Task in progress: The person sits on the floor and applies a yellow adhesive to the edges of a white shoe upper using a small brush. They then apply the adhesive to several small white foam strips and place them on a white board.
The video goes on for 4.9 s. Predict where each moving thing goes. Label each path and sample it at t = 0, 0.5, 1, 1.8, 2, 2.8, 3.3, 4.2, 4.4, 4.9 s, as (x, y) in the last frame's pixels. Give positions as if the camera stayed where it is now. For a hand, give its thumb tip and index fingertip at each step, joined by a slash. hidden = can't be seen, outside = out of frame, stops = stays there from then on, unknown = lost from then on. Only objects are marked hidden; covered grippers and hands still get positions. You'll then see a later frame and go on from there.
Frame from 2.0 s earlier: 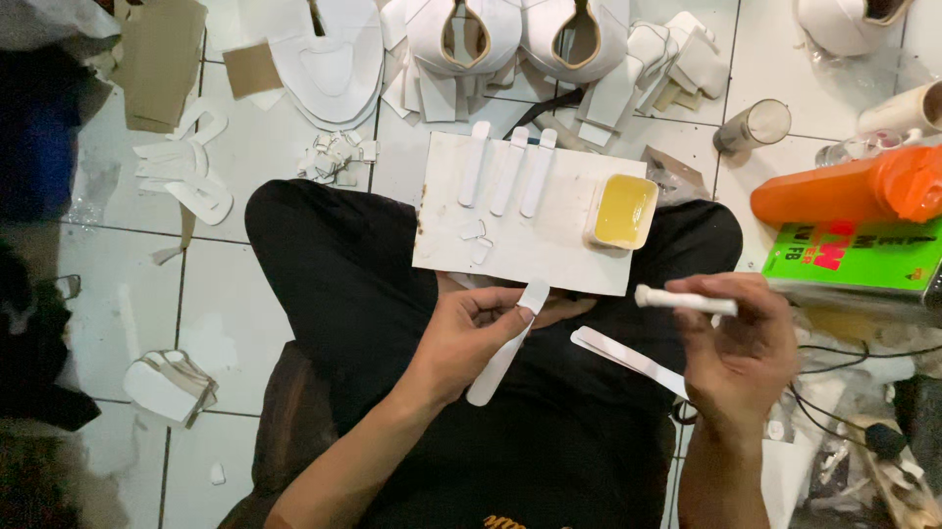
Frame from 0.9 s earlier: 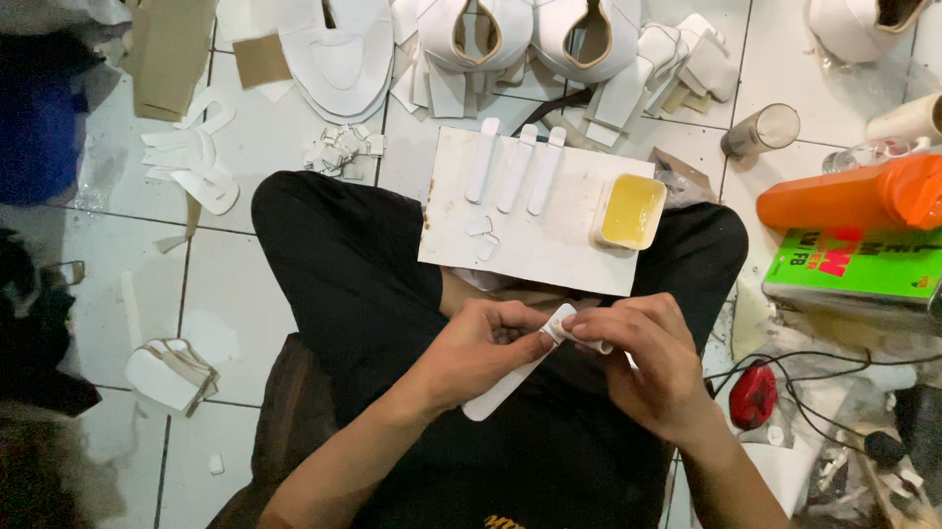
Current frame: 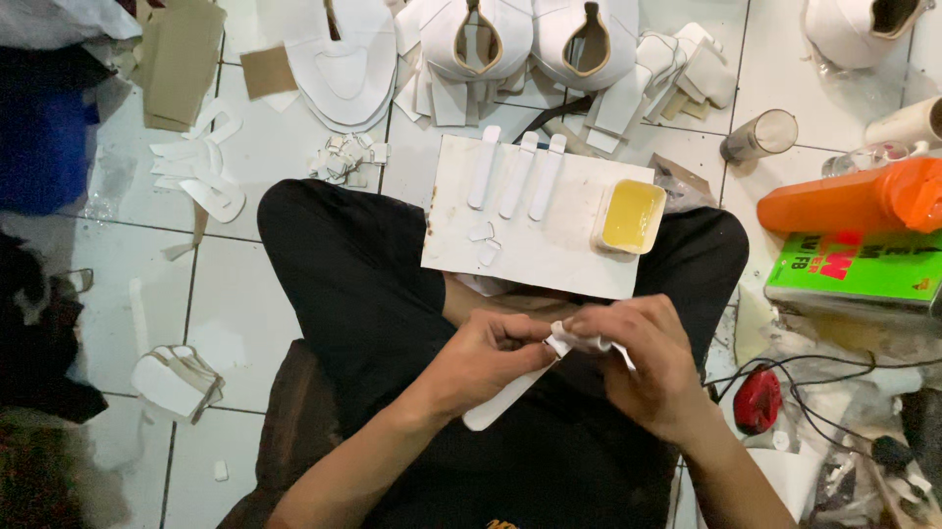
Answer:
small white glue brush: (583, 341) (719, 295) (695, 323) (647, 357) (644, 355) (627, 360) (630, 361) (720, 358) (714, 347) (712, 347)
white foam strip: (515, 382) (533, 350) (521, 303) (526, 320) (530, 302) (533, 318) (532, 316) (587, 269) stops
left hand: (572, 360)/(583, 339) (538, 323)/(550, 319) (517, 278)/(517, 274) (531, 317)/(533, 307) (539, 317)/(547, 318) (535, 337)/(549, 331) (529, 336)/(551, 323) (601, 307)/(577, 274) (564, 266)/(567, 250) (492, 169)/(475, 164)
right hand: (600, 337)/(592, 334) (712, 300)/(737, 297) (697, 332)/(718, 324) (650, 369)/(669, 355) (645, 367)/(666, 349) (627, 375)/(645, 352) (631, 375)/(649, 353) (718, 368)/(747, 354) (714, 358)/(740, 344) (711, 356)/(734, 343)

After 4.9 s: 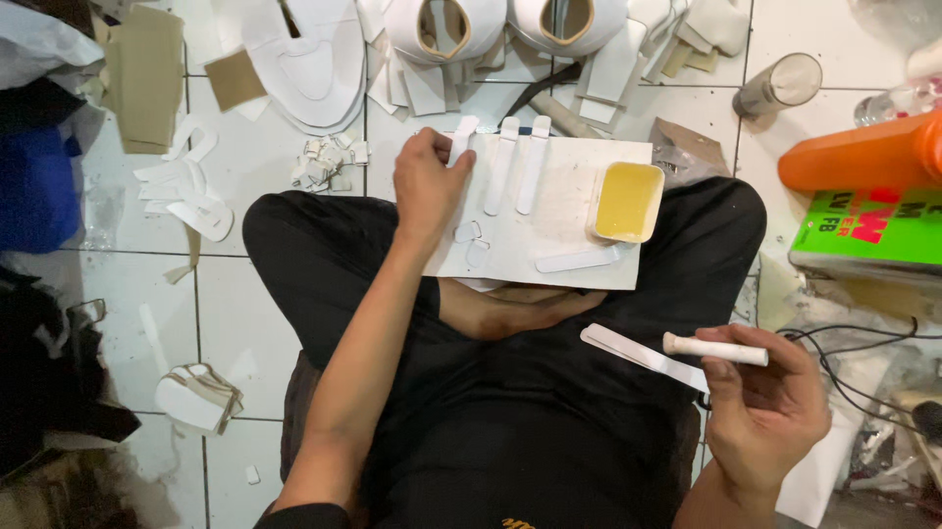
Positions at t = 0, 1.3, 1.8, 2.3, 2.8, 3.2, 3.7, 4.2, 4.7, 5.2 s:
small white glue brush: (715, 350) (675, 339) (681, 348) (577, 333) (558, 355) (705, 227) (632, 203) (636, 251) (745, 326) (572, 348)
white foam strip: (458, 156) (436, 265) (437, 288) (515, 348) (517, 355) (507, 341) (486, 329) (492, 326) (508, 341) (505, 372)
left hand: (469, 163)/(451, 160) (417, 235)/(463, 231) (449, 266)/(443, 266) (532, 344)/(545, 338) (536, 354)/(546, 352) (521, 328)/(534, 333) (495, 305)/(514, 298) (510, 308)/(517, 304) (520, 332)/(533, 305) (529, 364)/(549, 340)
right hand: (714, 361)/(740, 344) (672, 353)/(700, 328) (679, 361)/(707, 338) (583, 342)/(586, 335) (588, 353)/(555, 355) (696, 236)/(709, 233) (627, 216)/(634, 206) (641, 262)/(654, 249) (730, 339)/(777, 327) (589, 354)/(568, 344)

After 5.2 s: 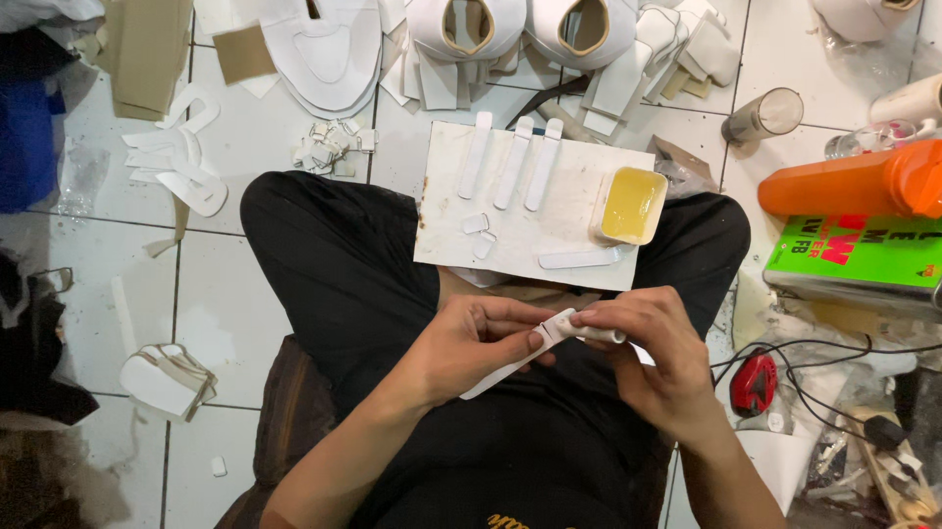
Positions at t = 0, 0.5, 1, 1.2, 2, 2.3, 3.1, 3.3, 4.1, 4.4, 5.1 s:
small white glue brush: (592, 331) (582, 341) (607, 340) (637, 316) (699, 264) (684, 280) (683, 279) (674, 280) (606, 319) (564, 329) (548, 325)
white foam strip: (518, 356) (518, 358) (522, 359) (517, 356) (479, 323) (432, 175) (433, 163) (430, 160) (498, 263) (519, 274) (522, 274)
left hand: (545, 347)/(562, 327) (548, 351)/(566, 334) (548, 350)/(566, 321) (545, 346)/(561, 321) (495, 303)/(503, 283) (435, 157)/(435, 155) (443, 159)/(421, 149) (439, 163)/(422, 156) (502, 286)/(522, 269) (523, 297)/(541, 281) (525, 294)/(543, 287)
right hand: (606, 337)/(589, 325) (608, 341)/(582, 338) (618, 344)/(609, 340) (653, 341)/(628, 325) (695, 270)/(698, 263) (685, 282)/(696, 280) (682, 282)/(693, 277) (675, 286)/(687, 281) (608, 330)/(623, 306) (588, 337)/(561, 327) (581, 337)/(542, 326)

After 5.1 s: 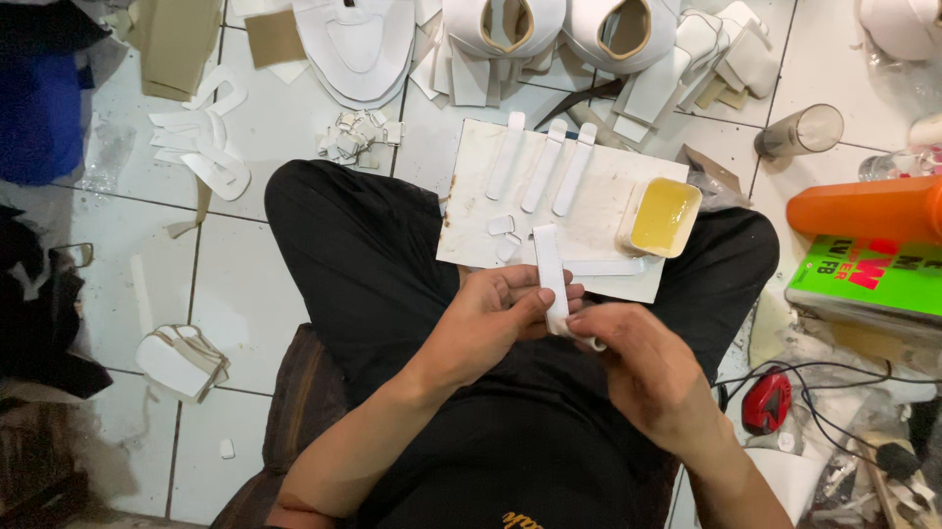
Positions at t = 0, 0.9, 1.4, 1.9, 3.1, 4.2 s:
small white glue brush: (580, 334) (571, 347) (593, 347) (689, 329) (670, 328) (634, 334)
white foam strip: (552, 279) (555, 290) (538, 277) (479, 214) (484, 144) (484, 144)
white foam strip: (505, 156) (505, 156) (505, 156) (505, 156) (505, 156) (571, 263)
left hand: (555, 301)/(572, 293) (557, 314)/(580, 305) (539, 298)/(560, 285) (482, 232)/(466, 223) (501, 160)/(477, 162) (573, 288)/(584, 266)
right hand: (613, 348)/(575, 335) (608, 349)/(569, 347) (641, 376)/(591, 359) (687, 334)/(710, 333) (666, 339)/(682, 327) (636, 344)/(644, 337)

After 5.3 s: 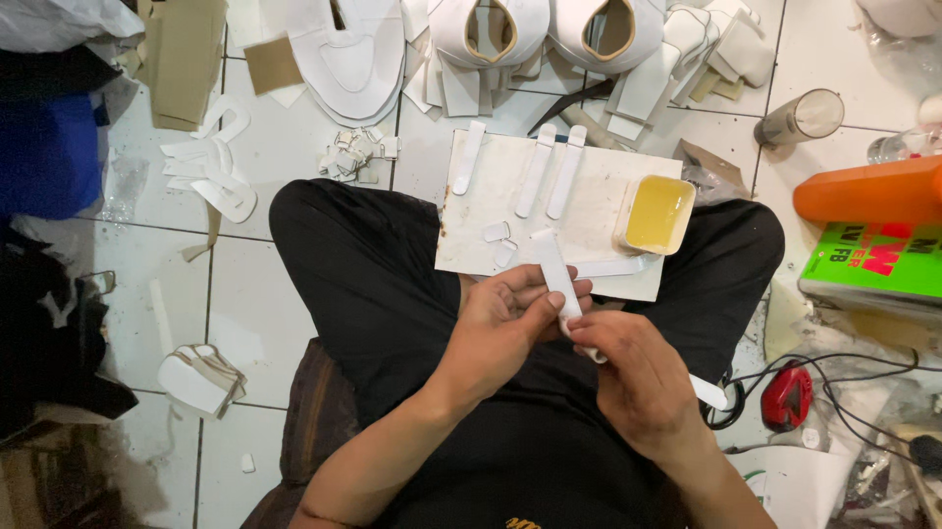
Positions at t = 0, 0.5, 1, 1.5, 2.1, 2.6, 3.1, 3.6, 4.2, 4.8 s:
small white glue brush: (586, 342) (583, 339) (641, 370) (718, 265) (678, 228) (671, 296) (614, 330) (615, 327) (731, 402) (620, 321)
white foam strip: (558, 281) (559, 285) (553, 277) (523, 252) (523, 253) (536, 257) (560, 272) (561, 273) (549, 276) (560, 288)
left hand: (564, 302)/(575, 290) (567, 305)/(581, 292) (559, 298)/(571, 285) (531, 274)/(535, 258) (540, 272)/(541, 251) (549, 273)/(555, 257) (568, 291)/(580, 282) (570, 295)/(565, 305) (556, 298)/(562, 259) (567, 301)/(571, 257)
right hand: (608, 351)/(581, 345) (616, 345)/(581, 337) (640, 379)/(624, 378) (710, 275)/(715, 266) (666, 240)/(675, 231) (672, 304)/(685, 291) (613, 334)/(617, 325) (616, 335)/(615, 326) (713, 409)/(722, 380) (613, 337)/(625, 317)

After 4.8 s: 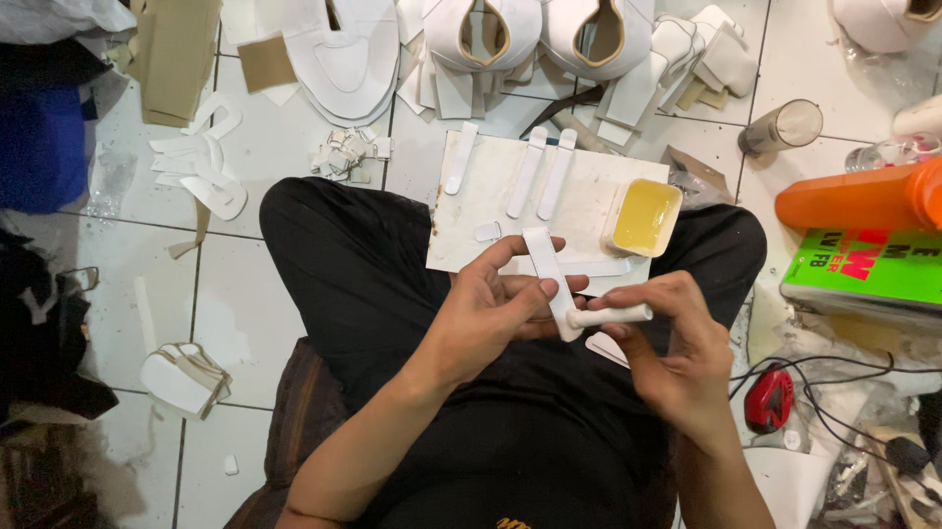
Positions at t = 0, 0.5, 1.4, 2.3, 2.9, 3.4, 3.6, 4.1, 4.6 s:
small white glue brush: (609, 316) (754, 400) (605, 323) (614, 322) (623, 280) (687, 272) (685, 273) (710, 273) (662, 220)
white foam strip: (552, 284) (524, 274) (540, 338) (538, 340) (542, 341) (496, 181) (492, 165) (496, 153) (500, 140)
left hand: (559, 296)/(563, 254) (519, 251)/(545, 266) (574, 330)/(588, 323) (571, 316)/(578, 308) (573, 338)/(578, 319) (500, 156)/(498, 156) (499, 139)/(494, 135) (531, 168)/(508, 171) (537, 177)/(519, 177)
right hand: (603, 331)/(615, 312) (755, 420)/(761, 384) (635, 325)/(605, 324) (626, 325)/(608, 325) (633, 288)/(615, 284) (687, 279)/(688, 270) (685, 281)/(686, 271) (708, 280)/(717, 273) (654, 233)/(662, 221)

